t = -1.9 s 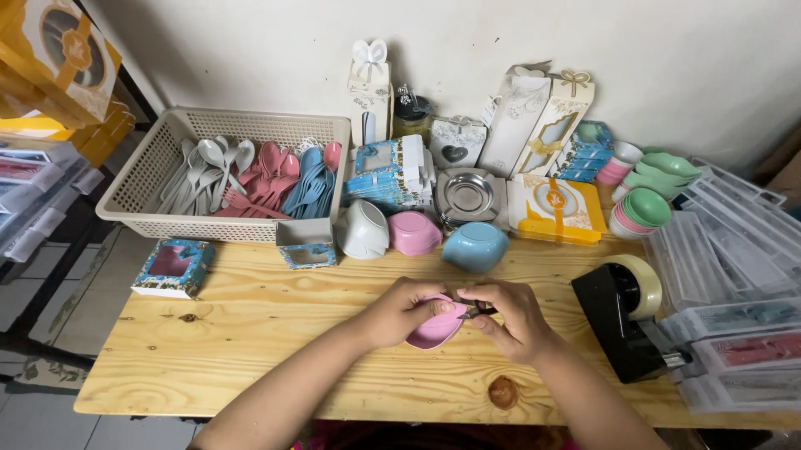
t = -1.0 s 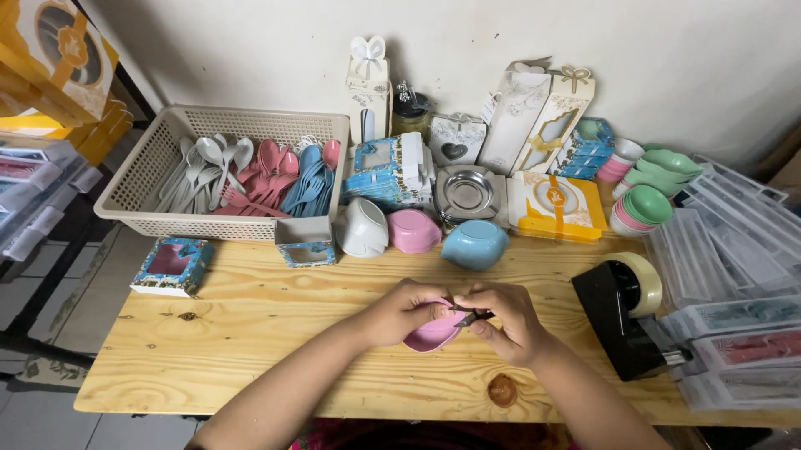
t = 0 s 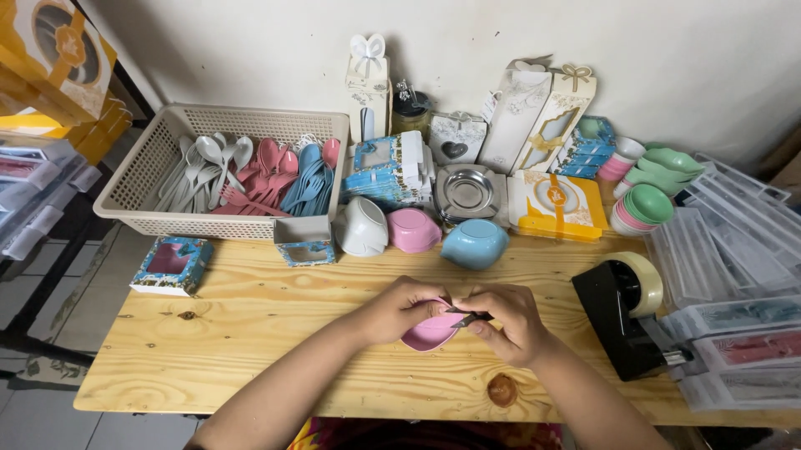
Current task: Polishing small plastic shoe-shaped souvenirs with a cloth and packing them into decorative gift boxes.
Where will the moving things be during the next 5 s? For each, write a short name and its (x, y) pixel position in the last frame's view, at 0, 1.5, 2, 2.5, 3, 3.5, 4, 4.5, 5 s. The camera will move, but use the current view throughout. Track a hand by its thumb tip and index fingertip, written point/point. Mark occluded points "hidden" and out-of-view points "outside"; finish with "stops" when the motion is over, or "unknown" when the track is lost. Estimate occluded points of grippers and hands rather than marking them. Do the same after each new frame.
pink leaf-shaped plastic dish: (432, 326) (443, 294) (442, 318) (443, 335) (444, 339) (448, 330) (436, 301) stops
black thread snips: (471, 318) (481, 283) (471, 280) (471, 283) (468, 289) (479, 286) (474, 276) (460, 285) (459, 282)
left hand: (447, 306)/(441, 318) (431, 282)/(445, 275) (434, 265)/(436, 265) (458, 298)/(463, 288) (432, 267)/(434, 285) (438, 283)/(431, 271) (452, 317)/(459, 271) (456, 316)/(460, 279) (453, 319)/(454, 277)
right hand: (470, 321)/(453, 303) (454, 286)/(462, 274) (453, 295)/(461, 292) (448, 308)/(463, 301) (442, 312)/(452, 305) (445, 303)/(457, 295) (454, 288)/(454, 255) (456, 293)/(447, 267) (466, 285)/(452, 270)

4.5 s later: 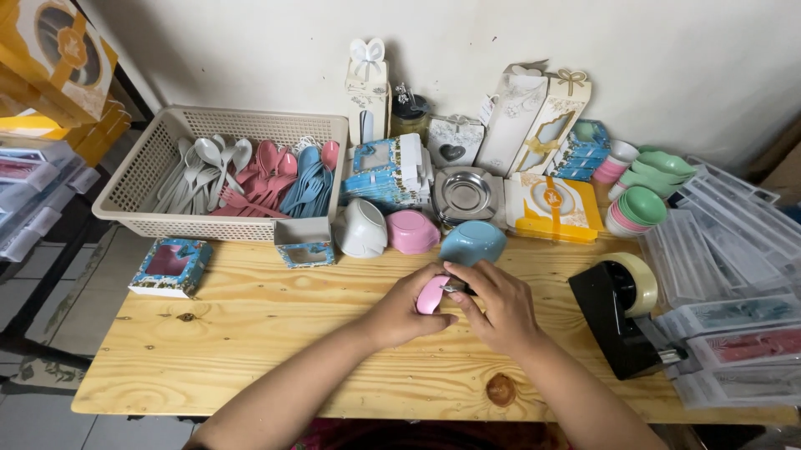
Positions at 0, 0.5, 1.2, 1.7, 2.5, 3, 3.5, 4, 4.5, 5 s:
black thread snips: (459, 286) (459, 283) (456, 286) (458, 293) (458, 293) (458, 295) (463, 288) (475, 295) (465, 272) (463, 279)
left hand: (455, 316)/(460, 279) (453, 320)/(454, 278) (455, 320)/(458, 280) (453, 320)/(457, 283) (451, 316)/(456, 278) (452, 315)/(456, 276) (450, 316)/(455, 274) (445, 332)/(468, 293) (436, 296)/(447, 261) (443, 281)/(445, 254)
right hand: (456, 293)/(447, 268) (465, 286)/(452, 271) (462, 288)/(449, 272) (458, 296)/(446, 273) (460, 299)/(449, 278) (457, 300)/(447, 274) (467, 285)/(448, 270) (445, 301)/(451, 285) (471, 288)/(469, 269) (450, 308)/(454, 297)

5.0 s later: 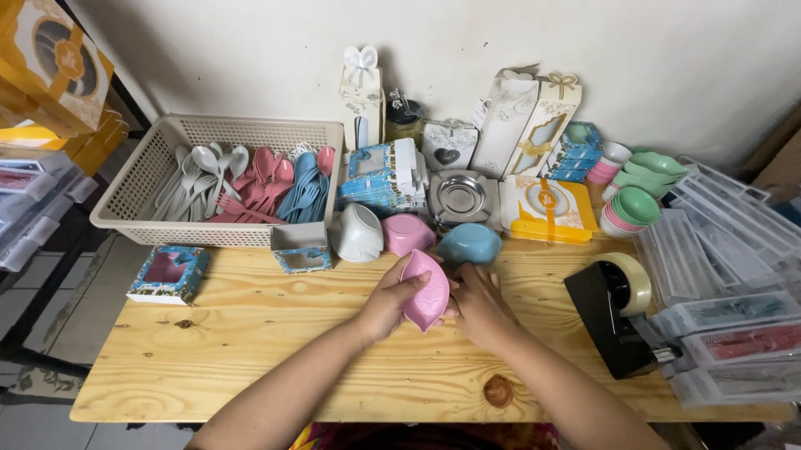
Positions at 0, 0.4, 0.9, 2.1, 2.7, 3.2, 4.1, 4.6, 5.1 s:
pink leaf-shaped plastic dish: (424, 290) (420, 285) (446, 271) (428, 292) (479, 253) (498, 252) (497, 265) (493, 258) (479, 267)
blue window gift box: (300, 250) (300, 250) (300, 250) (300, 250) (297, 248) (420, 253) (447, 272) (445, 272) (439, 271)
left hand: (438, 284)/(440, 257) (418, 260)/(417, 256) (417, 270)/(403, 277) (323, 245)/(251, 244) (342, 252)/(269, 238) (453, 269)/(411, 224) (440, 297)/(430, 247) (446, 302)/(427, 244) (430, 300)/(420, 235)
right hand: (446, 310)/(450, 300) (427, 311)/(437, 321) (478, 275)/(468, 256) (459, 288)/(447, 277) (490, 255)/(487, 264) (493, 249)/(505, 228) (505, 252)/(510, 230) (496, 260)/(525, 239) (480, 262)/(493, 253)

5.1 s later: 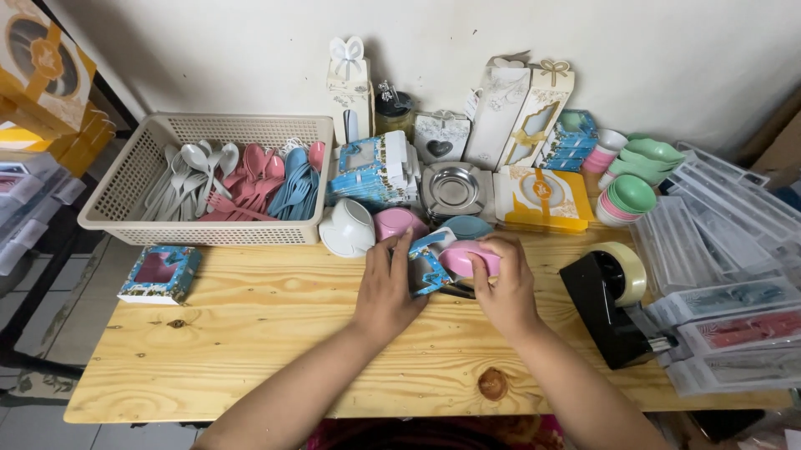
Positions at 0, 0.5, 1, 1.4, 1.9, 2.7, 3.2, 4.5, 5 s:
pink leaf-shaped plastic dish: (469, 259) (454, 265) (435, 271) (430, 276) (436, 282) (421, 268) (421, 273) (419, 267) (418, 267)
left hand: (421, 293)/(409, 227) (434, 297)/(419, 230) (436, 298)/(422, 236) (435, 297)/(422, 236) (436, 303)/(431, 241) (441, 295)/(401, 239) (412, 262)/(424, 250) (409, 257)/(411, 253) (421, 269)/(406, 258)
right hand: (470, 254)/(483, 245) (470, 255)/(486, 244) (457, 262)/(455, 251) (446, 271)/(443, 257) (448, 270)/(445, 261) (447, 270)/(453, 246) (447, 271)/(448, 247) (445, 267)/(444, 245) (441, 264)/(435, 250)

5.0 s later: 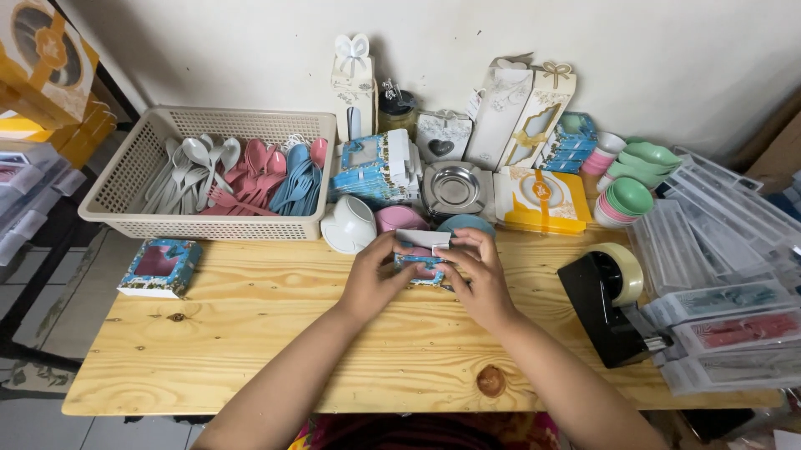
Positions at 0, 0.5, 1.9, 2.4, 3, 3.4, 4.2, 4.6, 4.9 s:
blue window gift box: (421, 262) (421, 265) (436, 274) (433, 276) (436, 279) (435, 280) (428, 273) (422, 268) (421, 267)
left hand: (422, 267)/(407, 256) (434, 291)/(409, 244) (438, 293)/(442, 263) (450, 289)/(427, 275) (451, 292)/(427, 280) (449, 292)/(428, 281) (443, 290)/(421, 269) (438, 289)/(414, 263) (436, 287)/(425, 251)
right hand: (442, 263)/(436, 249) (428, 280)/(432, 262) (438, 275)/(443, 253) (451, 266)/(451, 256) (453, 267)/(456, 253) (451, 269)/(453, 259) (450, 281)/(440, 248) (443, 275)/(436, 254) (430, 285)/(427, 256)

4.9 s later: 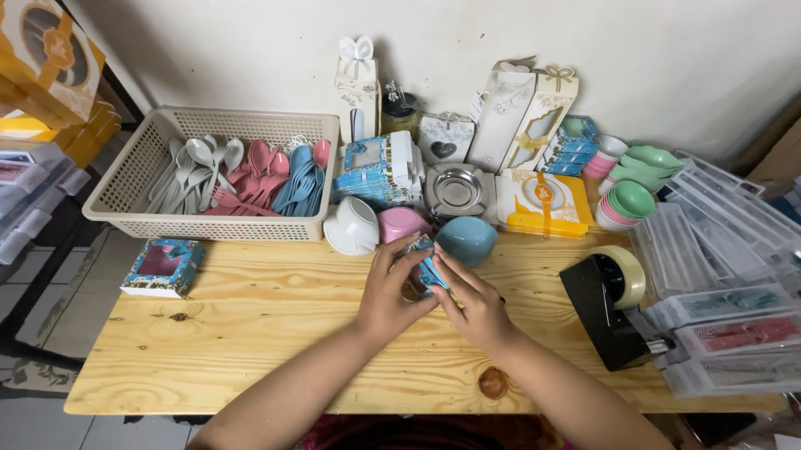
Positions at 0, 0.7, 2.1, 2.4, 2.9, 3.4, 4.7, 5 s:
blue window gift box: (424, 267) (419, 263) (377, 250) (246, 279) (212, 275) (208, 270) (208, 268) (196, 275)
left hand: (439, 288)/(429, 251) (437, 283)/(418, 248) (391, 288)/(354, 232) (271, 304)/(230, 284) (246, 309)/(246, 279) (236, 298)/(239, 267) (244, 291)/(234, 264) (304, 296)/(300, 276)
right hand: (433, 285)/(431, 256) (429, 277)/(420, 254) (477, 268)/(465, 247) (469, 263)/(456, 253) (474, 259)/(463, 252) (473, 262)/(462, 253) (468, 263)/(456, 258) (457, 264)/(454, 261)

